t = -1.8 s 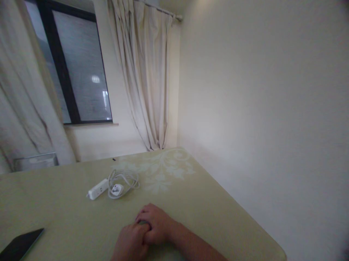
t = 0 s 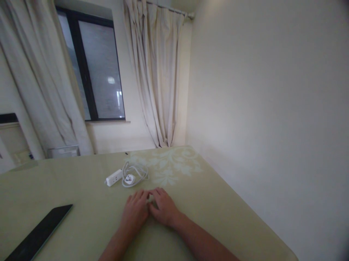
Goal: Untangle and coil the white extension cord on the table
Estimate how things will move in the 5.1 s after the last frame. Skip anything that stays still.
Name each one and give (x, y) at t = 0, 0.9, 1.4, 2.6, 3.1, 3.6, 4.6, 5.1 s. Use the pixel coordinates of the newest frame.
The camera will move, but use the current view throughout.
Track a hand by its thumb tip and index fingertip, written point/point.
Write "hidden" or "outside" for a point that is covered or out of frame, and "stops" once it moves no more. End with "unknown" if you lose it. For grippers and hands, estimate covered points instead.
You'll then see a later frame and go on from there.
white extension cord: (128, 175) (134, 179) (146, 189) (158, 188) (168, 200) (154, 190) (155, 179) (176, 179)
left hand: (143, 203)/(148, 196) (136, 155)/(134, 153) (139, 157)/(139, 151) (156, 165)/(153, 177) (164, 178)/(158, 181) (146, 164)/(146, 167) (147, 165)/(151, 171) (172, 226)/(184, 199)
right hand: (149, 207)/(147, 195) (153, 196)/(162, 174) (158, 152)/(153, 154) unknown

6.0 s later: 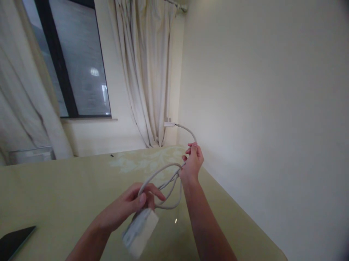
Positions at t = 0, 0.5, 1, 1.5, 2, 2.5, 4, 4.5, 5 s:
white extension cord: (158, 194) (153, 187) (163, 177) (169, 205) (159, 229) (155, 213) (191, 162) (191, 160) (180, 153)
left hand: (145, 191)/(159, 196) (130, 178)/(130, 193) (148, 180)/(144, 166) (148, 184)/(147, 190) (154, 189)/(149, 201) (154, 191)/(159, 182) (132, 186)/(126, 200) (171, 189)/(171, 196) (150, 179)/(153, 185)
right hand: (195, 141)/(189, 146) (205, 138)/(199, 139) (222, 138)/(214, 138) (234, 141)/(226, 143) (205, 143)/(201, 140) (163, 180)/(166, 181) (236, 102)/(234, 115) (185, 109)/(196, 113) (198, 108)/(203, 119)

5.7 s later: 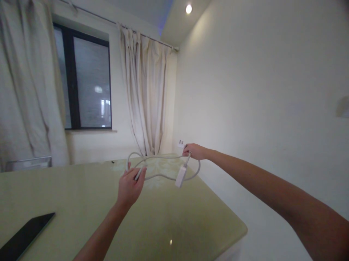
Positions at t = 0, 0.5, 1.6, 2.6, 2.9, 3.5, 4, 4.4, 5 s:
white extension cord: (166, 170) (156, 186) (161, 182) (158, 181) (155, 177) (152, 177) (154, 174) (147, 173) (157, 172)
left hand: (146, 169)/(145, 176) (130, 156)/(134, 157) (153, 181)/(150, 174) (145, 136)/(146, 141) (142, 144)/(140, 148) (140, 159)/(140, 147) (142, 158)/(143, 160) (142, 160)/(141, 159) (133, 159)/(131, 161)
right hand: (185, 155)/(184, 157) (182, 189)/(174, 187) (157, 148)/(160, 145) (163, 140)/(162, 136) (165, 120)/(161, 116) (152, 139)/(158, 138) (160, 153)/(159, 148) (168, 150)/(164, 150) (179, 148)/(175, 148)

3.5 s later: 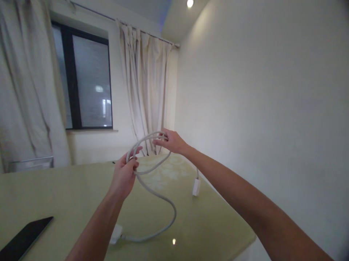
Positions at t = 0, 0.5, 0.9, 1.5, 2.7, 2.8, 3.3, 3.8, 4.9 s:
white extension cord: (153, 181) (155, 177) (148, 176) (158, 175) (160, 185) (160, 187) (161, 197) (167, 200) (150, 194)
left hand: (140, 163)/(140, 149) (143, 161)/(144, 162) (142, 163)/(141, 161) (134, 161)/(131, 164) (121, 158)/(121, 156) (117, 155)/(119, 156) (107, 172)/(103, 184) unknown
right hand: (153, 140)/(159, 139) (162, 154)/(160, 149) (169, 151)/(165, 151) (180, 149)/(177, 149) (202, 146)/(199, 150) (208, 153)/(207, 158) (254, 211)/(261, 231) (232, 219)/(239, 241) (178, 173)/(176, 186)

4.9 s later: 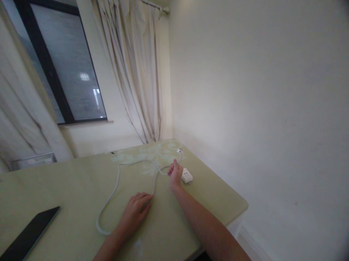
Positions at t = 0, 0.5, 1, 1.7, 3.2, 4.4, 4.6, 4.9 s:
white extension cord: (150, 178) (148, 177) (149, 177) (148, 177) (165, 183) (158, 159) (155, 155) (149, 154)
left hand: (150, 202)/(155, 199) (155, 187)/(155, 180) (153, 181)/(153, 179) (149, 181)/(151, 181) (157, 160)/(152, 163) (133, 144)/(131, 151) (133, 143)/(136, 150) (142, 140)/(146, 138)
right hand: (176, 157)/(175, 169) (159, 170)/(157, 182) (162, 167)/(158, 175) (184, 158)/(190, 158) (163, 159)/(162, 162) (164, 118)/(177, 127) (156, 119)/(169, 131) (146, 119)/(155, 136)

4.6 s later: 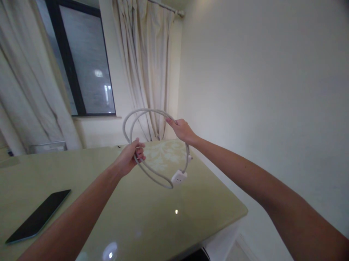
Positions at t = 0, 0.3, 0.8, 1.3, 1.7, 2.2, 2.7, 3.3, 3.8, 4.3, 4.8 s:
white extension cord: (161, 152) (156, 150) (154, 153) (141, 158) (133, 162) (130, 162) (139, 162) (162, 161) (160, 158) (157, 156) (155, 159)
left hand: (141, 139)/(144, 146) (150, 137)/(154, 135) (163, 143)/(162, 136) (151, 148)/(150, 147) (140, 137)/(142, 148) (134, 134)/(137, 146) (154, 141)/(157, 145) (128, 134)/(130, 145) (113, 128)/(111, 143) (90, 139)/(105, 155) (97, 139)/(104, 157)
right hand: (165, 118)/(176, 130) (156, 117)/(162, 134) (141, 122)/(147, 140) (146, 142)/(147, 151) (146, 171)/(146, 172) (158, 179)/(160, 185) (143, 176)/(140, 171) (161, 171)/(169, 169) (171, 170)/(177, 168) (165, 160)/(174, 160) (169, 169)/(175, 168)

